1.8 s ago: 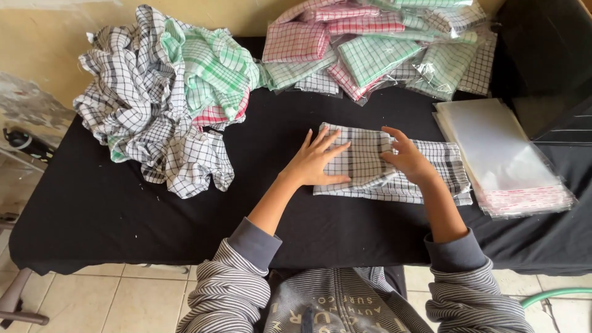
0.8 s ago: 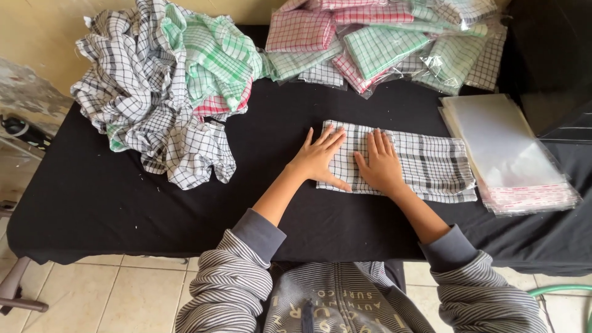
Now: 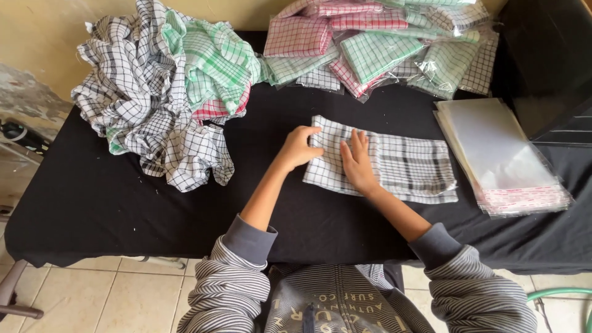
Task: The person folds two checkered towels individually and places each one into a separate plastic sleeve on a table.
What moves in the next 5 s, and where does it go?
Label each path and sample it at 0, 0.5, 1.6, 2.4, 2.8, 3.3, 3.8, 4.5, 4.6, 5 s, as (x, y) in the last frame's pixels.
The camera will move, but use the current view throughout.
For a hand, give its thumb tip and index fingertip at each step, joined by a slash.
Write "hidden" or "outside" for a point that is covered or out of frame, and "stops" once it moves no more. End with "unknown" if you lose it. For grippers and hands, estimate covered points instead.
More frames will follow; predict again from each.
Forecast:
black and white checkered towel: (381, 164) (388, 163) (387, 163) (390, 164) (384, 161) (361, 149) (375, 159) (369, 165) (368, 165) (375, 165)
left hand: (326, 151)/(320, 129) (360, 140)/(362, 116) (375, 185)/(369, 153) (375, 187)/(362, 148) (355, 160)/(355, 135) (354, 142)/(364, 128) (372, 183)/(373, 160) (366, 200)/(357, 142) (363, 201)/(356, 143) (362, 199)/(357, 142)
right hand: (340, 143)/(354, 132) (376, 134)/(358, 130) (388, 146)/(398, 130) (364, 159)/(382, 139) (358, 146)/(368, 133) (375, 123)/(354, 125) (393, 127)/(399, 121) (361, 174)/(379, 143) (360, 173)/(378, 143) (484, 165)/(506, 145)

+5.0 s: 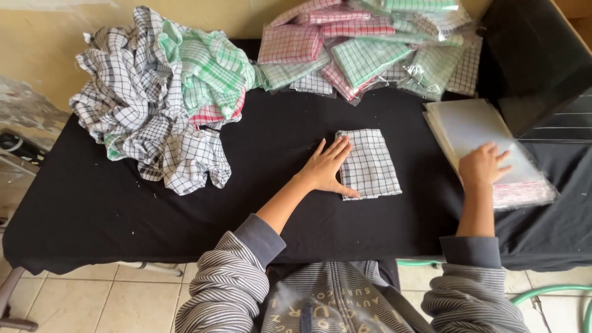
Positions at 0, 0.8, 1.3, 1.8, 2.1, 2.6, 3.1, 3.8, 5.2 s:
black and white checkered towel: (369, 164) (369, 166) (362, 167) (369, 166) (362, 164) (373, 153) (365, 151) (359, 156) (328, 141)
clear plastic sleeve: (490, 151) (426, 96) (317, 99) (301, 93) (302, 91) (297, 88) (293, 86) (332, 89) (336, 144)
left hand: (357, 197)/(351, 142) (367, 185)/(356, 145) (328, 132)/(330, 123) (307, 118)/(308, 109) (302, 116)/(302, 107) (295, 115)/(296, 105) (313, 122)/(314, 107) (340, 143)/(335, 121) (357, 153)/(362, 161)
right hand: (475, 162)/(495, 143) (420, 125)/(425, 125) (371, 126)/(372, 119) (371, 150)/(388, 143) (356, 157)/(369, 141) (373, 152)/(378, 123) (371, 145)/(377, 118) (374, 136)/(365, 130) (363, 145)/(371, 137)

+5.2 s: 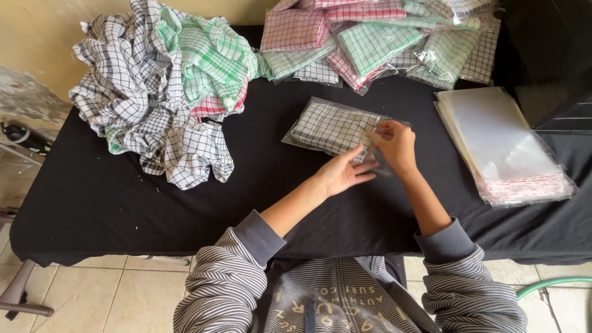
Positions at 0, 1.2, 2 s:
black and white checkered towel: (333, 130) (357, 143) (351, 110)
clear plastic sleeve: (340, 132) (369, 145) (359, 109)
left hand: (363, 142)/(368, 150) (335, 143)/(324, 131) (322, 115)/(299, 108)
right hand: (368, 134)/(377, 125) (350, 156)/(355, 131) (382, 128)/(386, 129)

